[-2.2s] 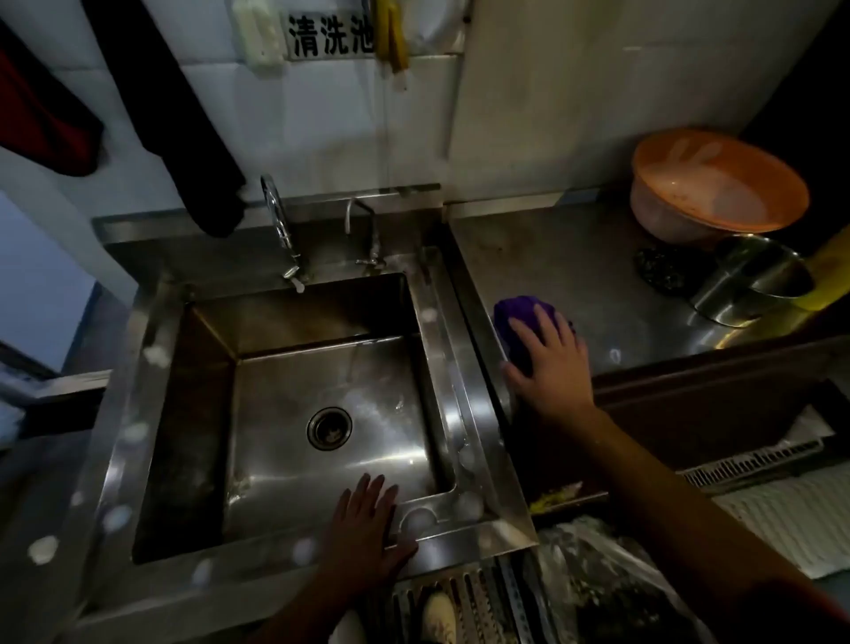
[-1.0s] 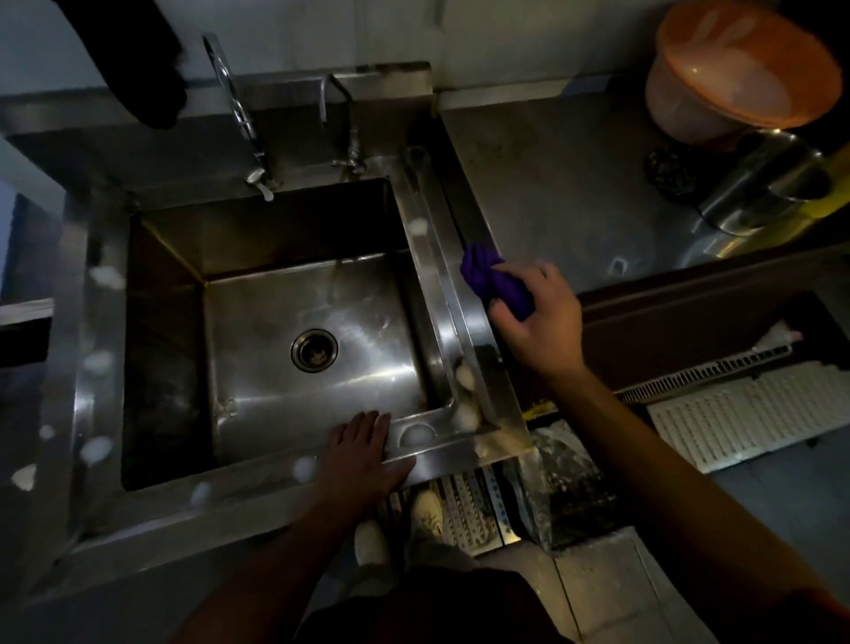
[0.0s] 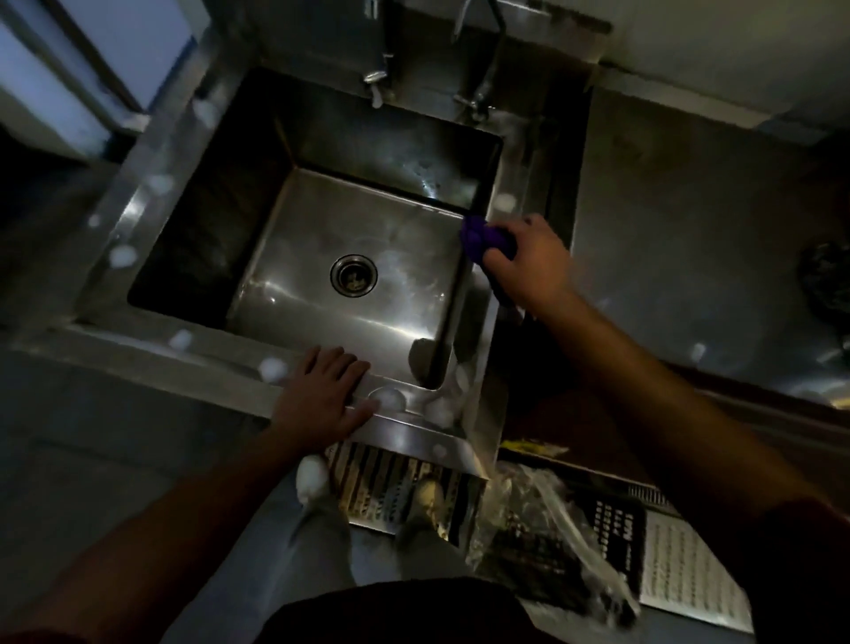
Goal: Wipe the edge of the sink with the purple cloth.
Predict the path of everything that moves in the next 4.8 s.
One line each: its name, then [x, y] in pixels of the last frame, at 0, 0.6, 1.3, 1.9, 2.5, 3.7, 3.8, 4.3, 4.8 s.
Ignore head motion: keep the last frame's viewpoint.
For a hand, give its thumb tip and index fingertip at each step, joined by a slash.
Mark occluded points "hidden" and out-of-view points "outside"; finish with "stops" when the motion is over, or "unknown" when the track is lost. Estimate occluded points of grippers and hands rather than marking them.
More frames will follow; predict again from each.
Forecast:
purple cloth: [489, 246] [503, 144] [503, 185] [472, 312] [502, 177] [457, 344] [452, 359] [458, 299] [444, 388]
right hand: [486, 252]/[488, 223] [503, 165]/[510, 137] [486, 212]/[497, 185] [455, 339]/[469, 307] [503, 185]/[511, 170] [451, 360]/[450, 342] [447, 371]/[445, 355] [465, 307]/[454, 299] [432, 412]/[434, 382]

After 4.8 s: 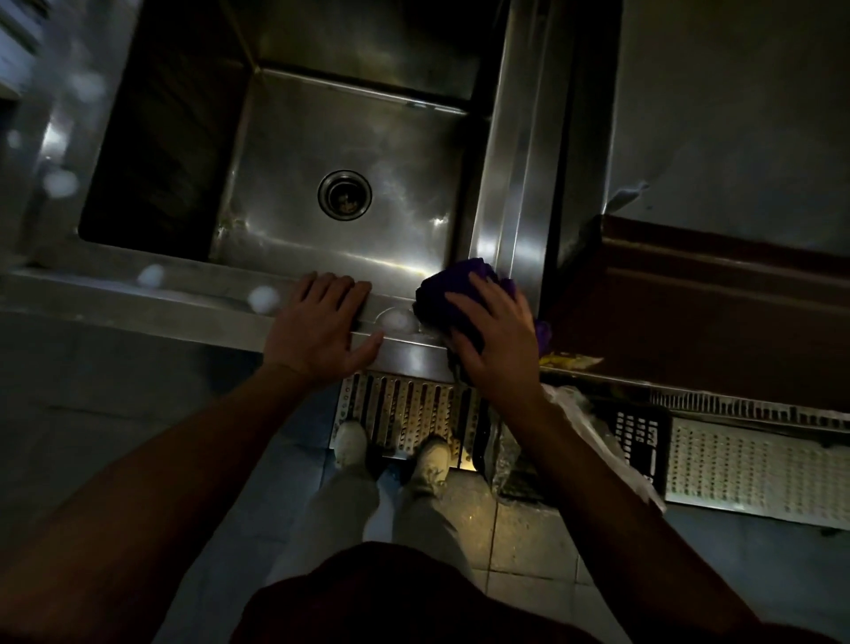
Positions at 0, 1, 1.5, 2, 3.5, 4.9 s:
purple cloth: [465, 300] [471, 257] [462, 311] [460, 286] [456, 279] [464, 309]
left hand: [377, 332]/[357, 286] [377, 329]/[356, 285] [375, 329]/[356, 285] [376, 331]/[356, 286] [375, 332]/[356, 287] [286, 289]/[276, 253]
right hand: [455, 329]/[453, 295] [455, 283]/[455, 247] [445, 341]/[444, 301] [457, 303]/[457, 264] [455, 292]/[458, 264] [442, 336]/[455, 297]

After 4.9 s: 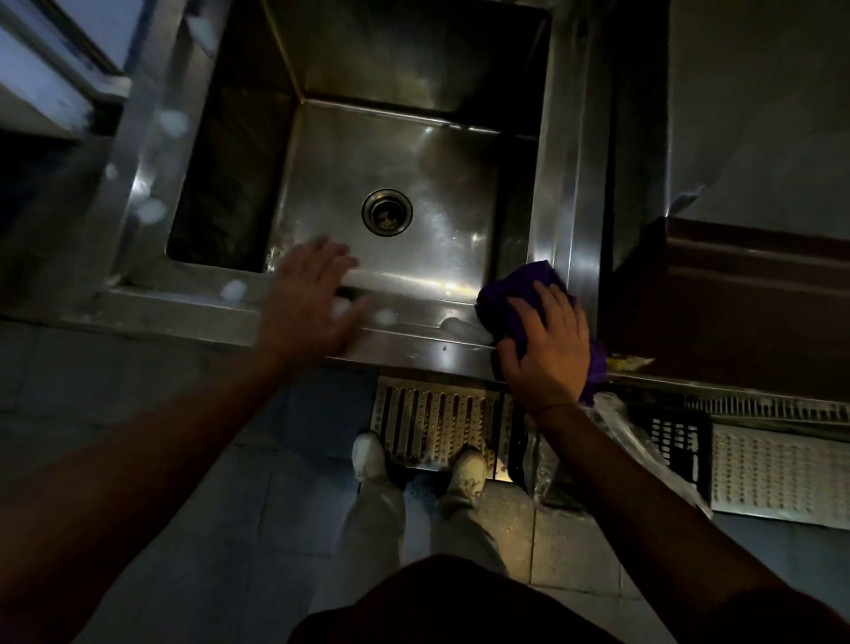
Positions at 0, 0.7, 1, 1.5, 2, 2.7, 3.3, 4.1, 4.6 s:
purple cloth: [527, 312] [524, 313] [474, 319] [445, 334] [398, 324] [450, 327] [524, 316] [465, 323] [456, 320]
left hand: [365, 297]/[351, 265] [330, 322]/[309, 275] [327, 323]/[309, 274] [327, 324]/[308, 273] [329, 322]/[308, 274] [325, 326]/[308, 273] [325, 322]/[308, 271] [304, 315]/[285, 264] [203, 316]/[146, 285]
right hand: [507, 339]/[516, 302] [497, 330]/[513, 298] [473, 337]/[473, 314] [432, 363]/[440, 333] [374, 352]/[388, 319] [425, 348]/[443, 320] [505, 332]/[525, 305] [446, 338]/[466, 305] [434, 333]/[457, 300]

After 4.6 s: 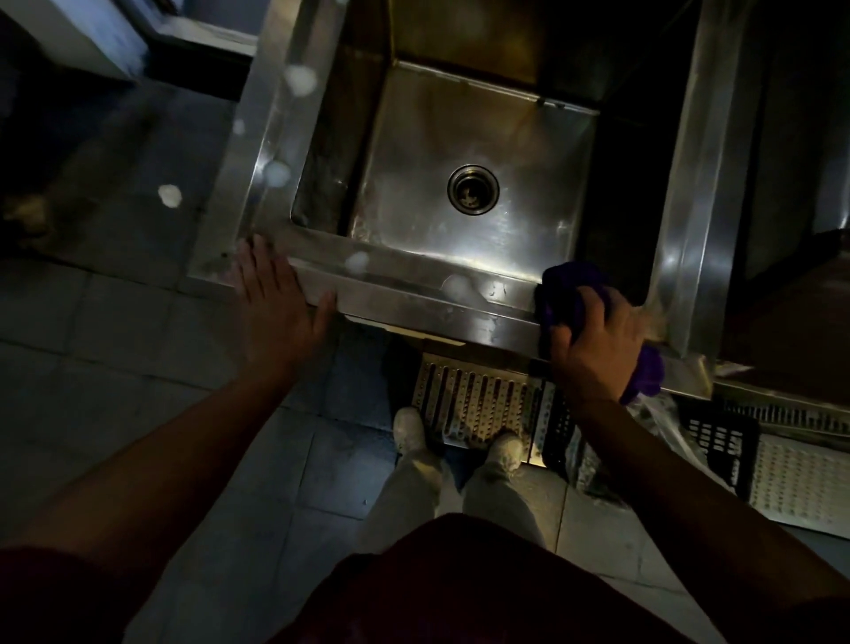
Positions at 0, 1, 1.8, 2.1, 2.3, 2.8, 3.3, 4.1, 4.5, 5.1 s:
purple cloth: [584, 313] [515, 300] [423, 273] [527, 298] [468, 289] [474, 273] [389, 268] [366, 270] [417, 285] [345, 265]
left hand: [327, 286]/[274, 250] [326, 285]/[275, 250] [324, 282]/[273, 246] [323, 284]/[274, 249] [322, 283]/[273, 247] [267, 252]/[214, 217] [255, 249]/[208, 212] [252, 253]/[211, 215] [252, 248]/[213, 214] [244, 253]/[208, 213]
right hand: [561, 324]/[584, 293] [489, 316]/[488, 277] [397, 299]/[390, 257] [507, 323]/[502, 281] [441, 315]/[432, 273] [488, 295]/[466, 258] [374, 312]/[352, 271] [352, 306]/[335, 275] [409, 321]/[399, 293] [335, 291]/[322, 266]

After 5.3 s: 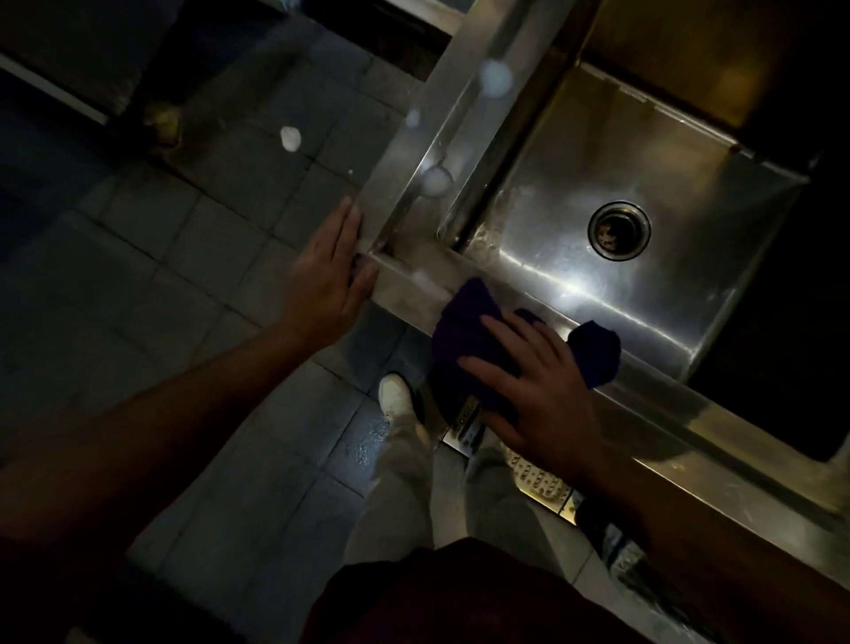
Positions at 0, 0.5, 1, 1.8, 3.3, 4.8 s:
purple cloth: [505, 345] [444, 274] [442, 285] [435, 285] [455, 282] [397, 195]
left hand: [373, 263]/[353, 212] [362, 257]/[353, 211] [363, 256]/[353, 211] [360, 256]/[355, 211] [352, 249]/[357, 212] [351, 247]/[350, 213]
right hand: [476, 397]/[467, 354] [418, 301]/[412, 259] [425, 316]/[419, 276] [406, 327]/[398, 289] [451, 289]/[444, 251] [371, 216]/[362, 174]

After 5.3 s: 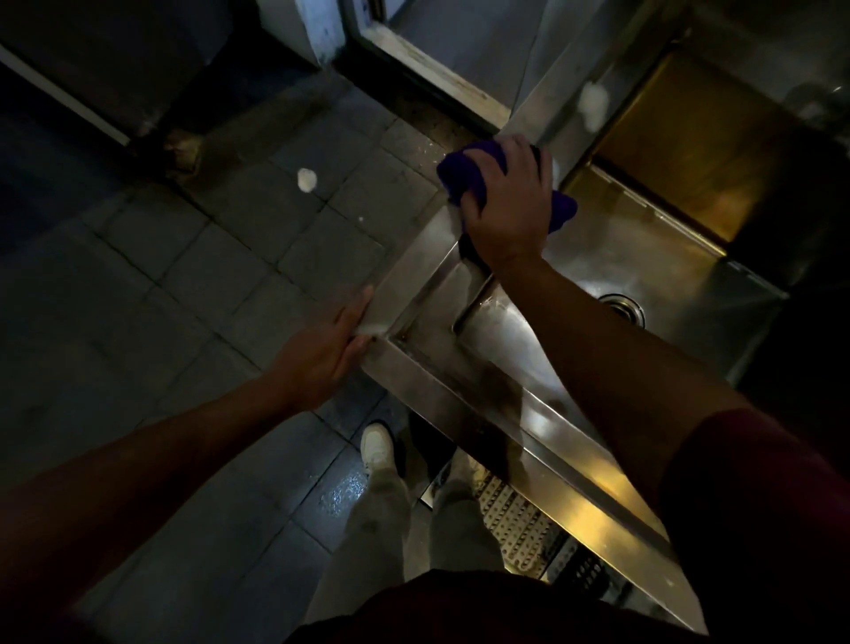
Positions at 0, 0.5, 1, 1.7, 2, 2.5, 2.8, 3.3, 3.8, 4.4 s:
purple cloth: [498, 183] [473, 223] [503, 181] [464, 344] [541, 420] [478, 400] [552, 467] [621, 402] [631, 88] [623, 23]
left hand: [368, 332]/[366, 285] [380, 316]/[376, 289] [379, 311]/[375, 301] [379, 311]/[371, 297] [379, 310]/[364, 297] [375, 314]/[370, 300] [377, 314]/[367, 296] [389, 315]/[369, 300] [480, 238]/[456, 181] [478, 228]/[458, 173]
right hand: [470, 188]/[479, 155] [459, 245]/[452, 208] [478, 194]/[490, 156] [439, 378]/[432, 355] [506, 458]/[505, 424] [445, 441]/[429, 415] [519, 525]/[506, 509] [634, 416]/[605, 397] [632, 91]/[641, 53] [601, 9]/[603, 7]

